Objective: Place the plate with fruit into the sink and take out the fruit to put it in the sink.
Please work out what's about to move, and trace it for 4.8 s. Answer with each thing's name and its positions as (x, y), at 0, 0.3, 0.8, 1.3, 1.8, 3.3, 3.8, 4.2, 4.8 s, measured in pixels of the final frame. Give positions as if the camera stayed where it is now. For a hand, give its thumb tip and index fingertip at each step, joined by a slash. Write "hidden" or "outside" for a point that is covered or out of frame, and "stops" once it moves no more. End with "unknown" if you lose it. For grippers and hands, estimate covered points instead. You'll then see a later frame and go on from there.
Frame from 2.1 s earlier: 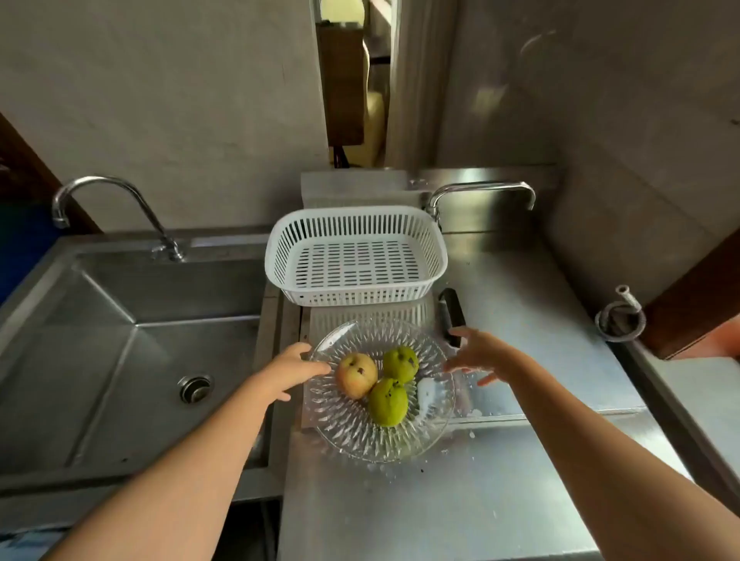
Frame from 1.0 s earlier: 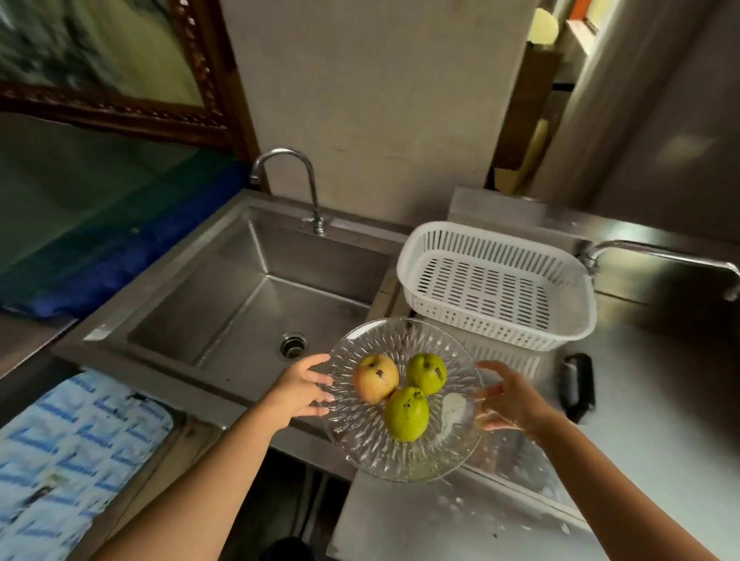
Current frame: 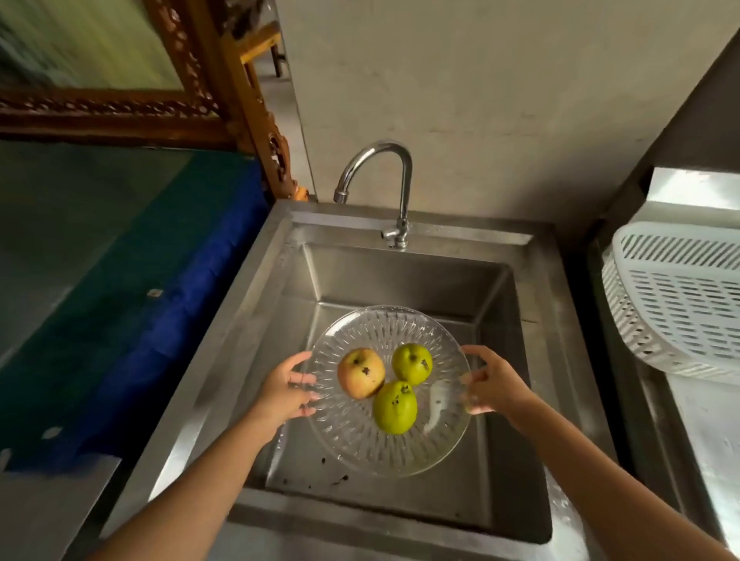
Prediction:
clear glass plate: (390, 391) (385, 372) (382, 394) stops
yellow-red apple: (361, 372) (361, 372) (361, 372) (366, 385) (355, 359) (335, 314) stops
large green pear: (394, 407) (394, 407) (394, 407) (394, 407) (394, 407) (385, 408) (353, 337) (344, 331) (342, 330)
small green pear: (412, 363) (412, 363) (412, 363) (398, 388) (392, 359) (359, 315) stops
left hand: (314, 397)/(312, 352) (326, 383)/(327, 354) (334, 397)/(336, 376) (366, 402)/(368, 363) (356, 366)/(348, 343) (387, 416)/(386, 388) (349, 351)/(344, 331) (343, 346)/(336, 329) (337, 379)/(333, 376)
right hand: (472, 393)/(456, 356) (435, 377)/(434, 350) (428, 404)/(421, 380) (399, 398)/(395, 367) (385, 365)/(385, 341) (395, 422)/(390, 394) (359, 349)/(359, 335) (350, 345)/(353, 331) (403, 355)/(401, 351)

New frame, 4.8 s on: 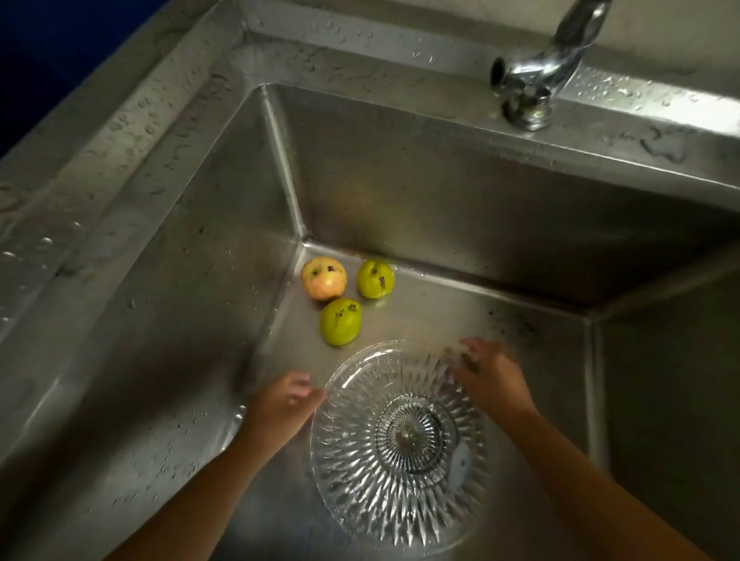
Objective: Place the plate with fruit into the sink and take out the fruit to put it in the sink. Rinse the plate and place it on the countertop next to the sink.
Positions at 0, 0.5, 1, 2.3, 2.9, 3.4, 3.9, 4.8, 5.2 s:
clear glass plate: (402, 443) (420, 442) (391, 372) (249, 123) (363, 235) (343, 200) (410, 248) hidden hidden
left hand: (321, 403)/(314, 390) (313, 452)/(324, 424) (200, 448)/(218, 372) unknown
right hand: (457, 369)/(451, 358) (533, 431)/(518, 384) (643, 138)/(593, 156) (446, 275)/(443, 236) (633, 122)/(581, 113) (552, 55)/outside (584, 246)/(553, 208) unknown

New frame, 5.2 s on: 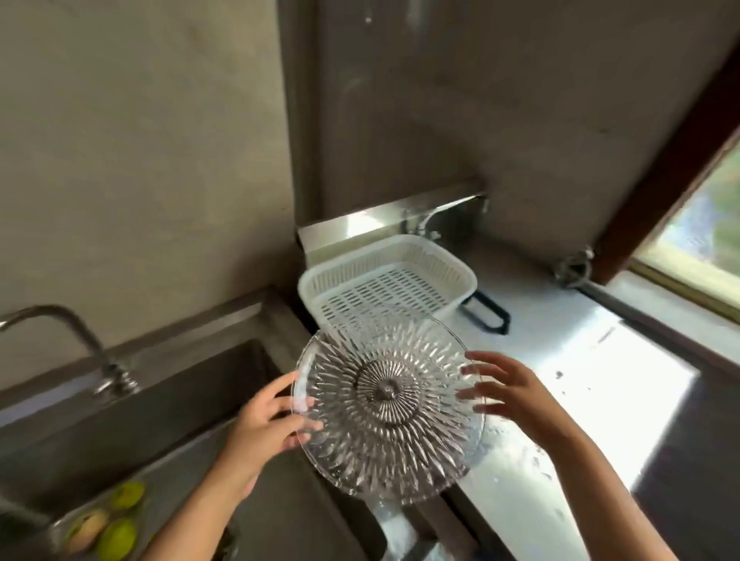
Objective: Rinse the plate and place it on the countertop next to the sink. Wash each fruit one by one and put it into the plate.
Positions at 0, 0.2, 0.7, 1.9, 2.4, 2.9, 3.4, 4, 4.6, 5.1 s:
clear glass plate: (388, 405) (458, 412) (478, 400) (484, 394) stops
large green pear: (117, 539) (117, 539) (117, 539) (117, 539) (117, 539) (117, 537) (115, 533) (50, 505) (27, 474) (1, 465)
chrome faucet handle: (111, 383) (111, 383) (111, 383) (111, 383) (111, 383) (111, 383) (111, 383) (101, 386) (70, 395) (70, 395)
left hand: (321, 429)/(310, 375) (386, 427)/(375, 378) (407, 408)/(399, 373) (274, 439)/(260, 415) outside outside (108, 538)/(111, 533) (28, 517)/(60, 493) (6, 483)/(23, 460) outside/(2, 448)
right hand: (475, 388)/(468, 360) (535, 410)/(526, 383) (543, 415)/(531, 388) (364, 390)/(354, 375) (169, 527)/(177, 498) (122, 555)/(126, 518) (122, 544)/(119, 519) (115, 391)/(102, 402) (34, 474)/(11, 451) outside

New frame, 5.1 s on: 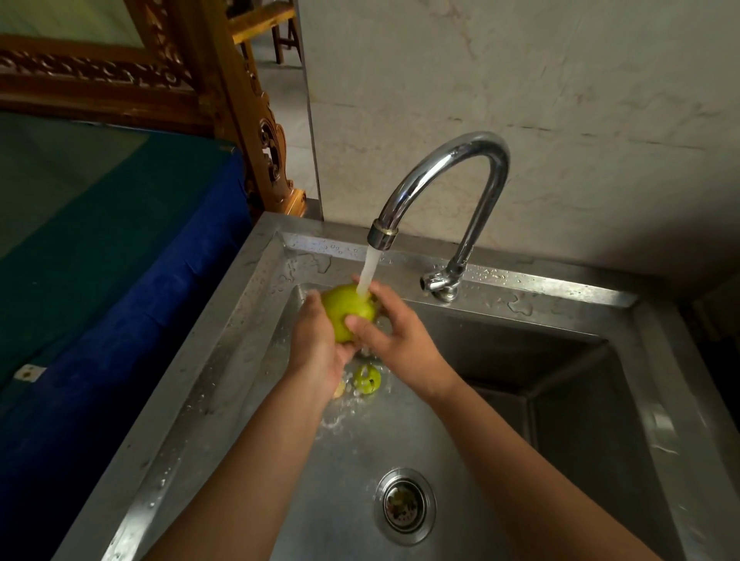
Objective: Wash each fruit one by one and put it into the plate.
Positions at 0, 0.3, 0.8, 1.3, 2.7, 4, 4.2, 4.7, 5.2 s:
large green pear: (348, 312) (362, 309) (358, 302) (369, 310) outside hidden hidden hidden hidden
small green pear: (367, 378) (367, 378) (367, 378) (367, 378) (367, 378) (367, 378) (367, 378) (367, 378) (378, 389)
left hand: (319, 286)/(349, 291) (341, 286)/(358, 282) (340, 288)/(357, 294) (356, 303)/(366, 301) outside outside/(648, 557) (455, 528)/(447, 484) (363, 414)/(358, 402) (374, 390)/(374, 392)
right hand: (349, 315)/(347, 288) (377, 283)/(353, 274) (443, 287)/(431, 266) (442, 330)/(437, 301) outside outside (575, 541)/(564, 497) (393, 395)/(397, 368) (389, 389)/(383, 372)

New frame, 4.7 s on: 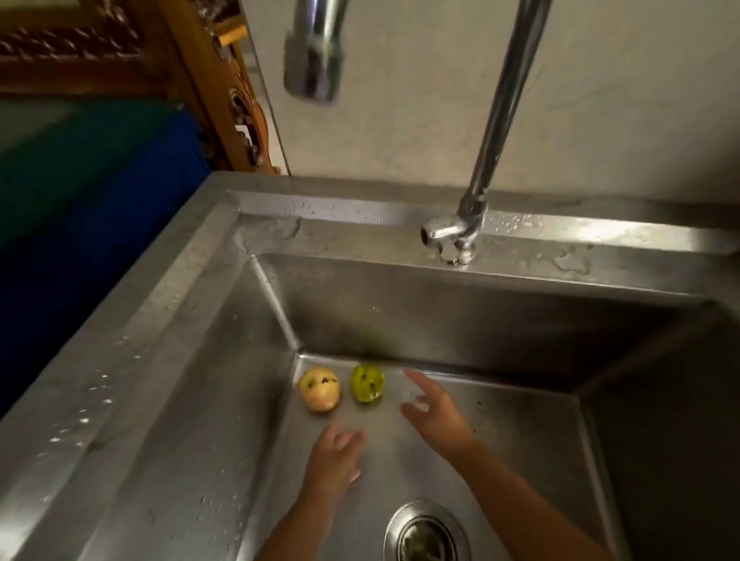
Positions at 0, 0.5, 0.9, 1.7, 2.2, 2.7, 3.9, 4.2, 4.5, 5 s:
small green pear: (368, 383) (381, 395) (396, 405) (321, 328) (314, 297) (317, 251) (300, 201) (307, 198) (310, 232) hidden
chrome faucet handle: (441, 234) (441, 234) (441, 234) (442, 228) (444, 217) (448, 199) (448, 199) (448, 199) (437, 226) (446, 241)
left hand: (361, 429)/(354, 412) (375, 396)/(375, 398) (377, 401)/(374, 385) (300, 312)/(321, 318) (296, 284)/(320, 296) (295, 231)/(323, 252) (263, 204)/(321, 225) (311, 213)/(317, 219) (310, 240)/(316, 243) outside
right hand: (400, 401)/(404, 366) (394, 394)/(386, 372) (404, 395)/(394, 375) (473, 210)/(445, 228) (398, 84)/(350, 95) (348, 241)/(336, 224) (318, 248)/(331, 185) (390, 250)/(376, 227) (458, 256)/(434, 201) outside

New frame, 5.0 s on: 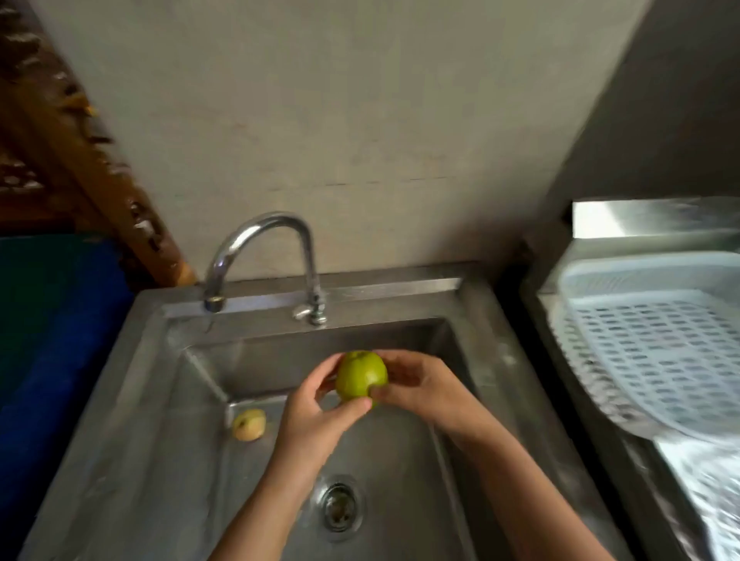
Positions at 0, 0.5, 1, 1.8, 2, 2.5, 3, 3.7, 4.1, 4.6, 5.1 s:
yellow-red apple: (249, 425) (249, 425) (249, 425) (249, 425) (249, 425) (249, 425) (257, 418) (241, 388) (232, 367) (218, 347) (217, 340)
small green pear: (361, 376) outside outside outside hidden hidden hidden hidden hidden hidden hidden
chrome faucet handle: (308, 312) (308, 312) (308, 312) (308, 312) (308, 312) (308, 312) (308, 312) (308, 312) (302, 308) (282, 309) (282, 309)
left hand: (380, 408)/(364, 357) outside outside (591, 494)/(598, 449) (380, 467)/(379, 436) (233, 440)/(222, 431) (250, 422)/(246, 412) (251, 412)/(233, 370) (247, 388)/(218, 353) (224, 364)/(210, 330) (190, 344)/(211, 333)
right hand: (380, 395)/(371, 362) outside outside (696, 541)/(709, 494) (461, 466)/(456, 434) (264, 432)/(280, 401) (257, 427)/(261, 421) (320, 344)/(316, 339) (302, 311)/(289, 312) (233, 323)/(215, 329) (220, 349)/(220, 312)

